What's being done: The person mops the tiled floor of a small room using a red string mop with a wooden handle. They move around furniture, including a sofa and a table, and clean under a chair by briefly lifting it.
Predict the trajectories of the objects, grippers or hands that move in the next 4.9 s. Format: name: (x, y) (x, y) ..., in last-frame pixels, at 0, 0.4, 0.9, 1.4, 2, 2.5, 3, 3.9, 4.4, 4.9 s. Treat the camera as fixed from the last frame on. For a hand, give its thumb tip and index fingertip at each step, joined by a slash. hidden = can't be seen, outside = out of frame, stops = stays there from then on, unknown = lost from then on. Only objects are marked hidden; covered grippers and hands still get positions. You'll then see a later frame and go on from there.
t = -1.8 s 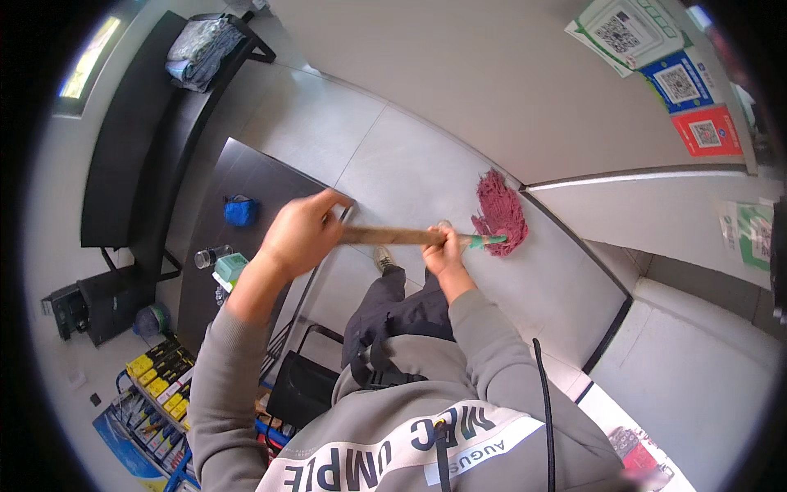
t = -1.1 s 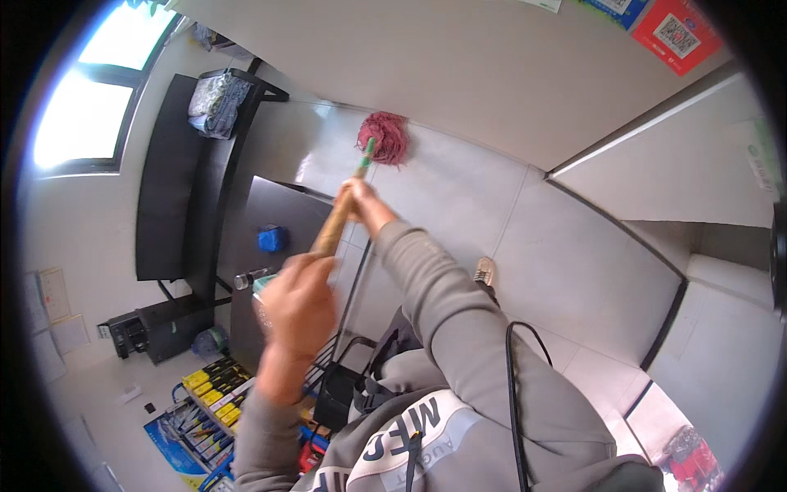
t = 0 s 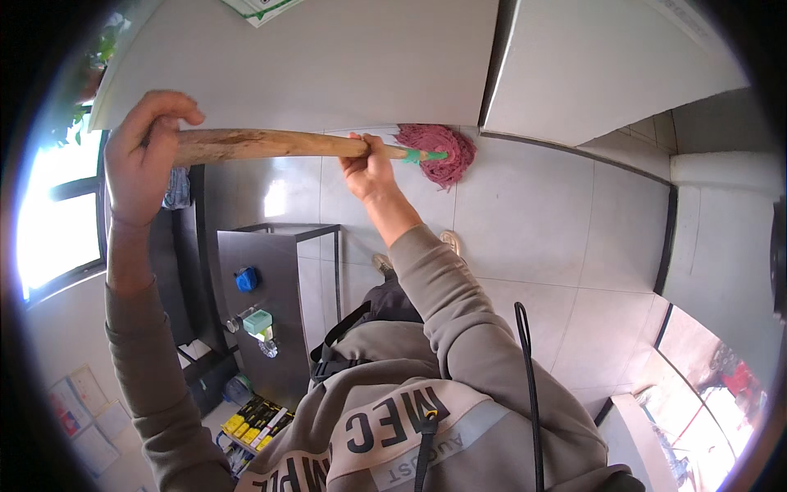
red string mop with wooden handle: (342, 148) (379, 196) (359, 322) (330, 324) (566, 264) (547, 303) (442, 337) (637, 287) (701, 319) (665, 377)
left hand: (166, 117)/(187, 111) (206, 210)/(234, 196) (269, 373)/(273, 367) (260, 408)/(265, 401) (529, 350)/(547, 349) (466, 356)/(480, 348) (273, 417)/(276, 407) (638, 391)/(647, 381) (725, 351)/(732, 358) (677, 403)/(682, 405)
right hand: (366, 135)/(365, 137) (408, 169)/(408, 168) (393, 283)/(391, 286) (342, 283)/(343, 287) (557, 224)/(557, 230) (552, 274)/(550, 276) (417, 329)/(411, 329) (604, 252)/(600, 249) (679, 286)/(678, 282) (652, 351)/(650, 347)

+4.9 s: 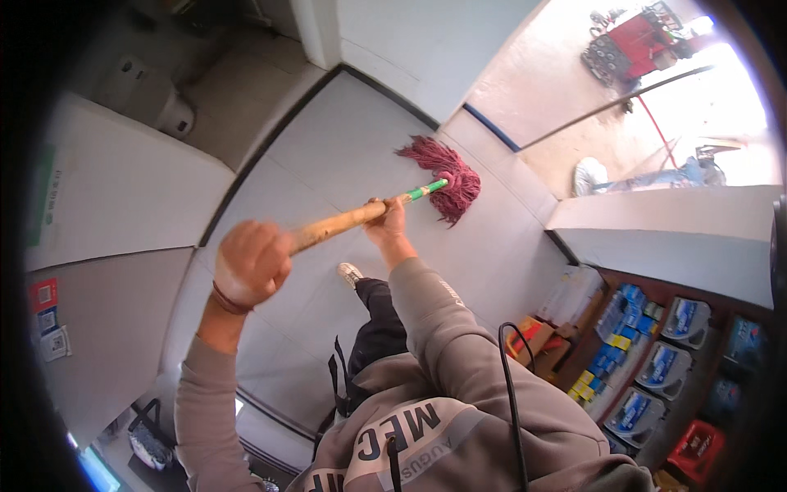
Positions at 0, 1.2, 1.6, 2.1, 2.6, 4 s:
red string mop with wooden handle: (371, 212) (595, 187) (591, 185) (569, 207) (499, 258) (290, 481)
left hand: (282, 253)/(289, 242) (550, 248)/(543, 241) (556, 247)/(549, 242) (535, 268)/(529, 268) (410, 351)/(407, 344) outside
right hand: (389, 199)/(384, 200) (594, 178)/(594, 181) (588, 169)/(588, 174) (570, 191)/(569, 195) (496, 235)/(492, 239) (298, 470)/(301, 468)

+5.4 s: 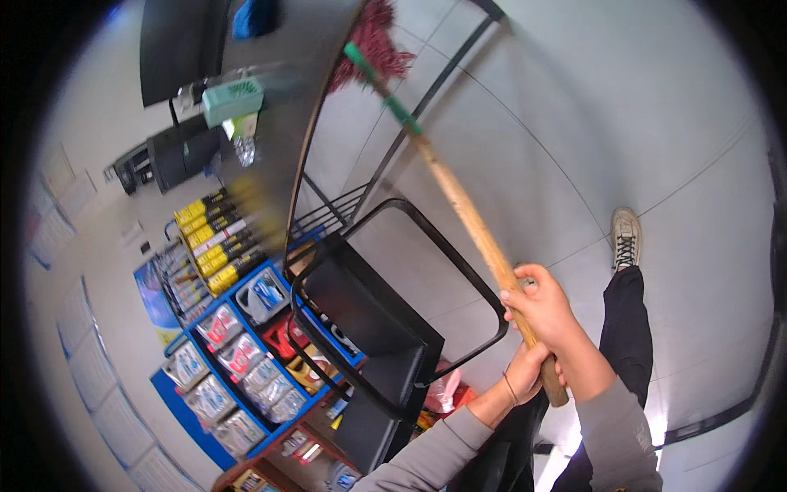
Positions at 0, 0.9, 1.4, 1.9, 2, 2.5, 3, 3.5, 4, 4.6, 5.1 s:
red string mop with wooden handle: (455, 197) (418, 303) (389, 247) (503, 167) (532, 106) (374, 168) (401, 119) (545, 237) outside (535, 463) (484, 153)
left hand: (552, 341)/(563, 347) outside (504, 324)/(531, 315) unknown
right hand: (503, 295)/(514, 278) (405, 337)/(413, 329) (403, 264)/(414, 249) (717, 378)/(720, 278) unknown

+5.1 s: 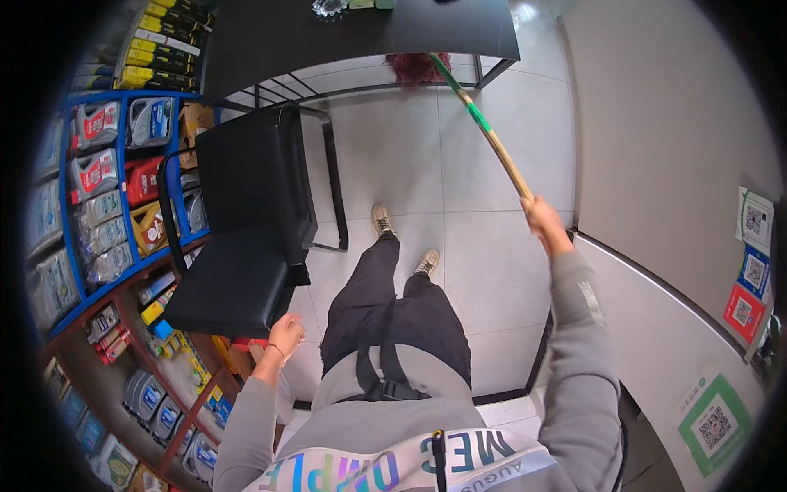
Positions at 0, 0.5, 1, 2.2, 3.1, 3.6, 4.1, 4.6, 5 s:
red string mop with wooden handle: (484, 127) (484, 270) (483, 280) (404, 328) (413, 446) (374, 460) (373, 486) (383, 464) (405, 429)
left hand: (299, 326)/(301, 319) (305, 281)/(309, 276) (338, 295)/(339, 283) (257, 414)/(261, 388) (430, 467)/(440, 466) (376, 449)/(383, 445) (361, 470)/(363, 462) (388, 445)/(392, 438) (431, 428)/(437, 435)
right hand: (524, 202)/(534, 210) (491, 364)/(495, 373) (463, 320)/(464, 321) (407, 272)/(402, 266) (414, 422)/(412, 417) (372, 453)/(370, 451) (377, 483)/(375, 482) (379, 457)/(378, 456) (402, 415)/(402, 413)

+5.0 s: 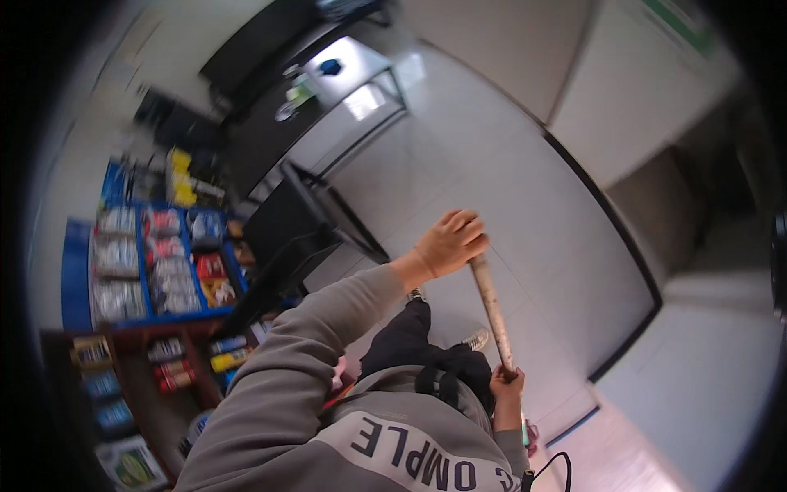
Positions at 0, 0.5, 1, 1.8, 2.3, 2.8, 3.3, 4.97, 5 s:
red string mop with wooden handle: (502, 342) (541, 264) (512, 118) (487, 84) (479, 88) (446, 80) (282, 120) (191, 238) (190, 233)
black armchair with metal frame: (289, 240) (289, 240) (280, 267) (304, 283) (355, 322) (389, 357) stops
left hand: (470, 246)/(478, 241) (283, 227)/(273, 197) (292, 294)/(273, 272) (284, 335)/(297, 329) (350, 410)/(359, 401) (415, 448)/(420, 436) (303, 349)/(297, 355) (185, 303)/(188, 309) (186, 295)/(187, 301)
right hand: (518, 366)/(515, 362) (543, 268)/(538, 267) (502, 122)/(500, 122) (473, 86)/(476, 88) (469, 99)/(467, 99) (440, 93)/(441, 92) (293, 141)/(296, 138) (197, 249)/(199, 250) (197, 243)/(199, 244)

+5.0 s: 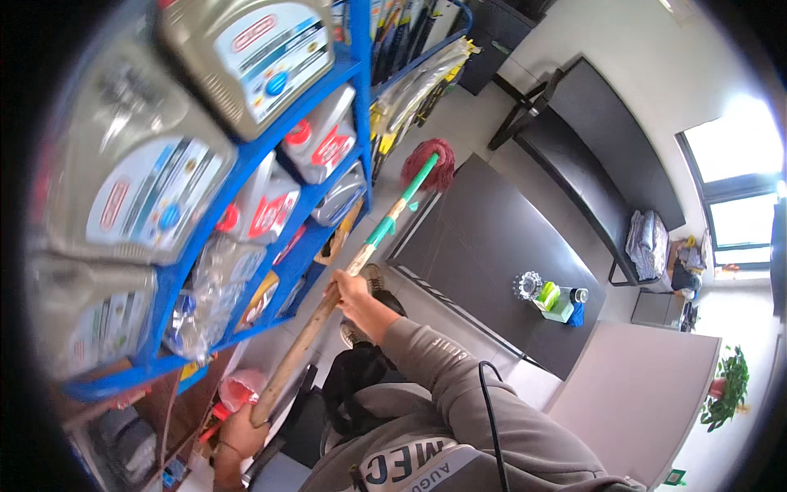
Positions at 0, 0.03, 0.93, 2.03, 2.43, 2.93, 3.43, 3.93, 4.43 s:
red string mop with wooden handle: (350, 273) (359, 262) (425, 163) (484, 97) (447, 102) (487, 78) (523, 10) (502, 25) (514, 33)
left hand: (263, 428)/(252, 417) (270, 415)/(259, 407) (382, 214)/(377, 194) (464, 110)/(456, 113) (438, 42)/(409, 55) (496, 37)/(476, 39) outside outside outside
right hand: (332, 278)/(332, 283) (342, 266)/(341, 271) (398, 179)/(395, 183) (467, 106)/(471, 115) (424, 106)/(422, 117) (472, 99)/(467, 105) (491, 40)/(487, 39) (466, 47)/(464, 48) (488, 68)/(485, 69)

